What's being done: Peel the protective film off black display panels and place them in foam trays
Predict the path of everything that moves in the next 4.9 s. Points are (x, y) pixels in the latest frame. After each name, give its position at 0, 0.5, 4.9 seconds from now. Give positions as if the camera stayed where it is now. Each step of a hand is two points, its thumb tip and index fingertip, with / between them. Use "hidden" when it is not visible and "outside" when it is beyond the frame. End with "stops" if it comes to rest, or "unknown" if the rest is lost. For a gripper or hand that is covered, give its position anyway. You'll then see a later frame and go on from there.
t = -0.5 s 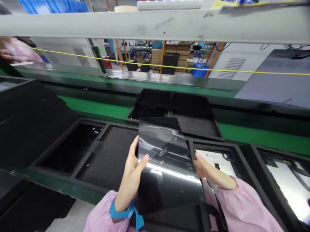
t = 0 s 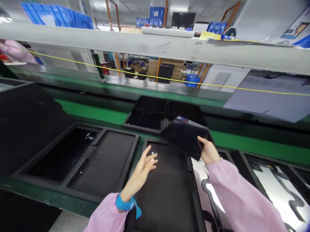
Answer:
black display panel with bubbled film: (186, 137) (186, 128) (180, 122)
black display panel with silver back: (208, 190) (208, 190) (194, 172)
left hand: (152, 158)/(149, 146) (158, 171)/(160, 161) (158, 213)/(151, 163)
right hand: (195, 133)/(192, 133) (185, 117)/(185, 117) unknown

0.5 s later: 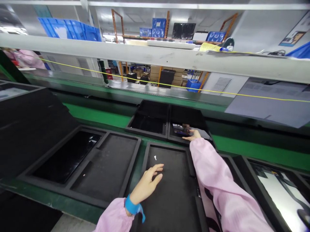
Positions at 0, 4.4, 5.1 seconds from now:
black display panel with bubbled film: (189, 131) (183, 126) (183, 126)
black display panel with silver back: (207, 206) (199, 175) (196, 168)
left hand: (161, 174)/(163, 165) (164, 213)/(156, 166) (165, 217)/(154, 165)

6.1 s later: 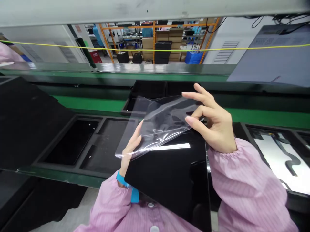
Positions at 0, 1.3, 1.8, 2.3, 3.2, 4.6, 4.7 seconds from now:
black display panel with silver back: (172, 161) (172, 167) (183, 167) (188, 161) (186, 156) (162, 150) (158, 163)
right hand: (187, 117)/(195, 127) (187, 119)/(196, 128) (189, 113)/(199, 122) (191, 112)/(200, 121) (193, 112)/(204, 120) (162, 201)/(150, 197) (187, 128)/(179, 122)

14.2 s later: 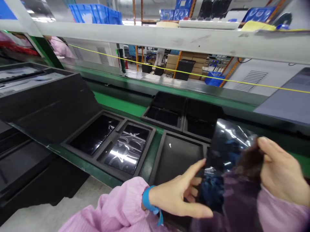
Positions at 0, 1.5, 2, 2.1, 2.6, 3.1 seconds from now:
black display panel with silver back: (127, 148) (129, 145) (118, 129) (120, 129) (125, 134) (126, 145)
black display panel with bubbled film: (230, 180) hidden hidden hidden (200, 172) (200, 174)
left hand: (215, 219)/(202, 157) (130, 149)/(138, 142) (119, 142)/(121, 127) (117, 141)/(124, 128) (131, 141)/(132, 136) (172, 159)/(176, 149)

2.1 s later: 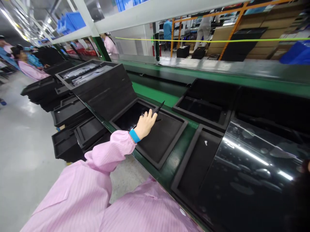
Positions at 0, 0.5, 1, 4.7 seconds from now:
black display panel with silver back: (153, 116) (157, 122) (158, 132) (158, 132)
black display panel with bubbled film: hidden (254, 189) (255, 192) (298, 169)
left hand: (149, 128)/(156, 116) (162, 130)/(163, 125) (212, 159)/(219, 149) (251, 180)/(228, 126)

